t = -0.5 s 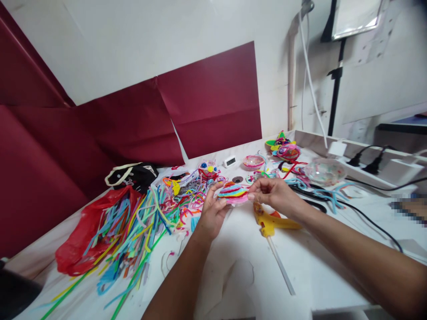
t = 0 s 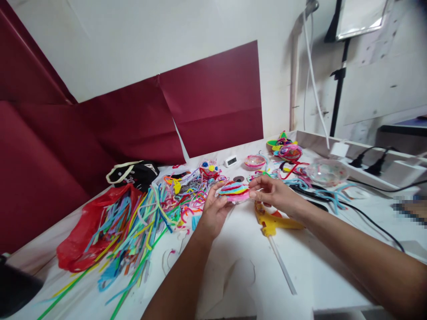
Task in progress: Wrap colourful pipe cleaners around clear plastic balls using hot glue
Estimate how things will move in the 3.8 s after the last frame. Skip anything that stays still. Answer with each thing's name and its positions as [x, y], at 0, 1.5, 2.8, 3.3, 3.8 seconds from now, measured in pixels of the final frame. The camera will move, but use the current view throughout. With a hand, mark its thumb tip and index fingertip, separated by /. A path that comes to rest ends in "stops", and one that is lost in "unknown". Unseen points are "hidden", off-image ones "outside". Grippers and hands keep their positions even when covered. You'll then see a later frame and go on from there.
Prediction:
ball wrapped in colourful pipe cleaners: [234, 191] [237, 192] [236, 196] [214, 187] [211, 187]
pink pipe cleaner: [247, 196] [248, 197] [247, 201] [239, 179] [230, 179]
left hand: [227, 196]/[224, 180] [239, 198]/[227, 185] [244, 203]/[228, 185] [225, 192]/[205, 178] [220, 190]/[200, 177]
right hand: [246, 198]/[251, 188] [246, 196]/[246, 194] [246, 201]/[245, 195] [262, 175]/[261, 176] unknown

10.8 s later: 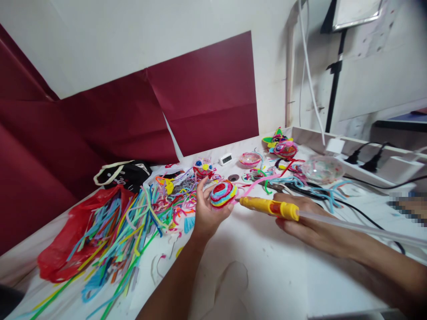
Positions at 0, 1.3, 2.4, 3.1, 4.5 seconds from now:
ball wrapped in colourful pipe cleaners: [223, 193] [211, 188] [227, 197] [231, 199] [236, 202]
yellow hot glue gun: [274, 208] [264, 225] [265, 238] stops
pink pipe cleaner: [250, 188] [234, 178] [244, 202] [247, 201] [251, 207]
left hand: [234, 204]/[207, 178] [219, 196]/[197, 177] [235, 207]/[211, 180] [238, 209]/[216, 181] [235, 217]/[224, 181]
right hand: [281, 220]/[280, 224] [269, 234]/[264, 226] [251, 202]/[254, 203] [248, 201]/[257, 206] [254, 211]/[259, 203]

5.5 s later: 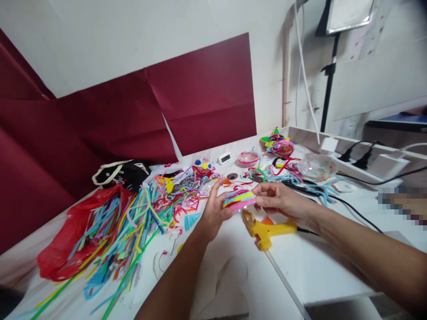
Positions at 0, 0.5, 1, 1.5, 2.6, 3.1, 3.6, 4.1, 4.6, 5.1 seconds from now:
ball wrapped in colourful pipe cleaners: [239, 199] [241, 187] [237, 194] [237, 196] [235, 196] [234, 198] [233, 198] [232, 198] [234, 197] [236, 196]
left hand: [233, 210]/[226, 179] [233, 200]/[228, 186] [244, 208]/[232, 184] [246, 208]/[234, 188] [242, 207]/[231, 187] [245, 208]/[232, 188] [242, 208]/[231, 188] [241, 208]/[231, 188] [240, 211]/[232, 190] [239, 209]/[233, 187]
right hand: [252, 201]/[253, 198] [253, 199]/[255, 184] [248, 204]/[249, 189] [247, 205]/[249, 191] [250, 201]/[256, 204] [249, 203]/[256, 207] [250, 203]/[252, 205] [251, 202]/[250, 202] stops

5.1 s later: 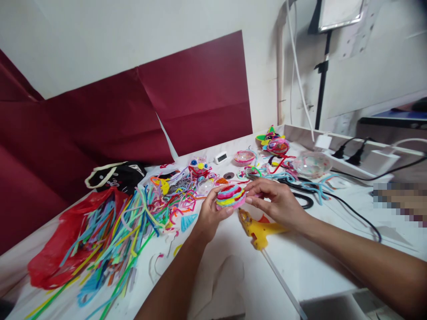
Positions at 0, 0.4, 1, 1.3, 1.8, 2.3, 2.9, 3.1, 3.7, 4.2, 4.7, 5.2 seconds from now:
ball wrapped in colourful pipe cleaners: [231, 196] [231, 194] [234, 193] [232, 196] [231, 200] [230, 200] [230, 201] [229, 201] [213, 192] stops
yellow hot glue gun: [259, 232] [259, 232] [259, 232] [259, 232] [259, 232] [259, 232] [259, 232] [259, 232] [257, 233] [257, 232] [249, 206] [252, 204]
pink pipe cleaner: [241, 201] [241, 201] [243, 200] [246, 201] [246, 204] [242, 203] [243, 206] [243, 206] [218, 192] [217, 195] [217, 191] [216, 190]
left hand: [234, 209]/[228, 187] [232, 207]/[223, 188] [232, 204]/[225, 189] [240, 209]/[227, 190] [243, 212]/[228, 191] [241, 210]/[227, 190] [242, 211]/[230, 189] [242, 210]/[231, 191] [215, 194]/[210, 185] [207, 191]/[205, 187] [206, 192]/[206, 184] [211, 194]/[207, 184]
right hand: [246, 200]/[248, 201] [244, 203]/[247, 189] [244, 202]/[245, 191] [243, 204]/[244, 192] [243, 207]/[243, 195] [244, 203]/[244, 198] [245, 204]/[246, 201] [244, 204]/[245, 202] [273, 235]/[258, 229] [269, 235]/[263, 229] [256, 217]/[249, 208] [254, 211]/[249, 209]

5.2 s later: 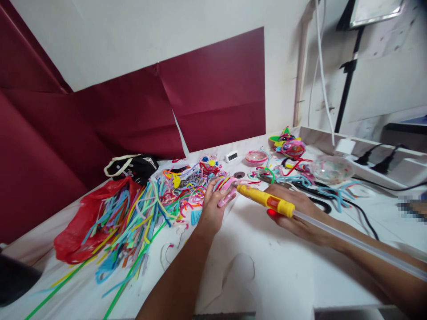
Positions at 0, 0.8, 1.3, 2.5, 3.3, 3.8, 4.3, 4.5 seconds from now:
yellow hot glue gun: [270, 202] [272, 199] [272, 196] [275, 193] [276, 191] [277, 193] [277, 195] [280, 196]
right hand: [270, 210]/[265, 207] [268, 209]/[276, 215] [270, 207]/[276, 214] [273, 206]/[269, 210] [273, 203]/[267, 207] [273, 205]/[271, 211] [274, 206]/[276, 214] [275, 207]/[275, 214]

